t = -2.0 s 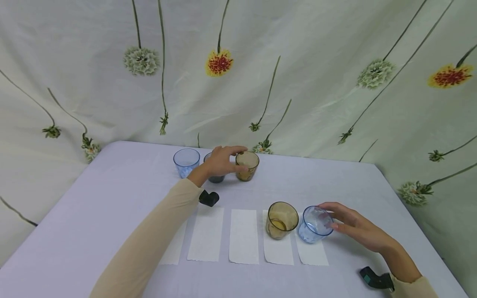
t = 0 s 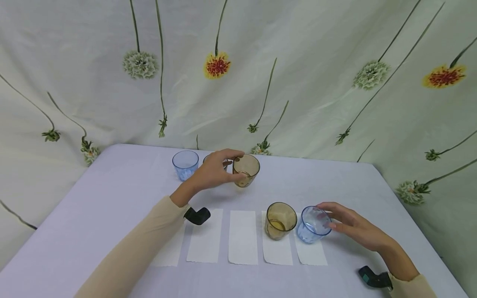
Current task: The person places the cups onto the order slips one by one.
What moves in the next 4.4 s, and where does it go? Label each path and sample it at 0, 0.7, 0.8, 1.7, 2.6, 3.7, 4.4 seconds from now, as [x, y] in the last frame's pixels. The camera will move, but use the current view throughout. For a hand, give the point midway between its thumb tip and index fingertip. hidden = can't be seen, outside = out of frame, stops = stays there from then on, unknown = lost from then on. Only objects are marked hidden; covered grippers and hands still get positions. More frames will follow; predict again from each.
amber glass cup: [245, 170] [244, 182] [243, 185] [242, 209] [245, 218] stops
left hand: [236, 166] [234, 179] [234, 182] [233, 205] [237, 213] [236, 210] [221, 181]

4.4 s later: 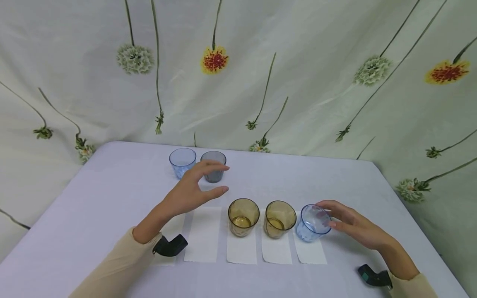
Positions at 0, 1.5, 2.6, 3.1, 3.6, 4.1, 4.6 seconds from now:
gray glass cup: [213, 166] [213, 166] [216, 167] [216, 168] [218, 169] [223, 168] [222, 171]
left hand: [219, 180] [215, 157] [216, 159] [217, 160] [218, 163] [223, 162] [223, 166]

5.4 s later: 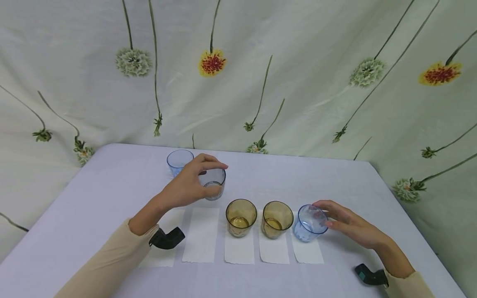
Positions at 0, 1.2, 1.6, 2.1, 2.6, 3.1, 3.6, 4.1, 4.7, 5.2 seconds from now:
gray glass cup: [212, 183] [203, 203] [203, 204] [203, 210] [204, 213] stops
left hand: [215, 178] [206, 200] [205, 201] [207, 207] [209, 210] [209, 212] [207, 214] [206, 214] [207, 211] [202, 195]

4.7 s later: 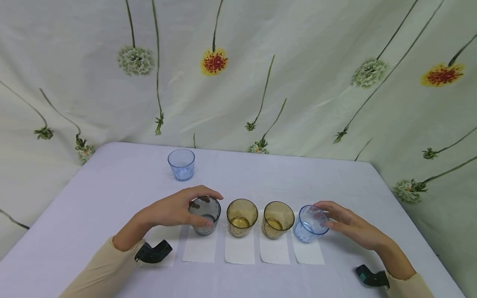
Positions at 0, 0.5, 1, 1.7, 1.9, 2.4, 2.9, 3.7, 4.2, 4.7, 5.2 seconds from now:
left hand: [208, 210] [204, 194] [192, 171] [174, 152] [173, 152] [174, 155] stops

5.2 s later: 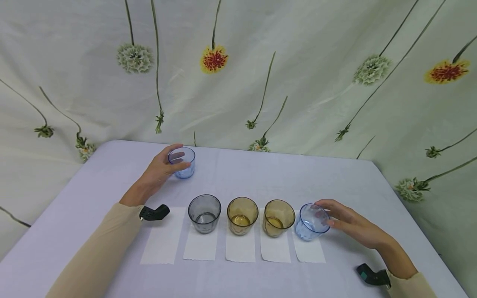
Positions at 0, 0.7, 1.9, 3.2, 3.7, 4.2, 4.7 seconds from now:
blue glass cup: [182, 162] [179, 165] [173, 184] [165, 210] stops
left hand: [177, 154] [175, 158] [172, 177] [165, 209] stops

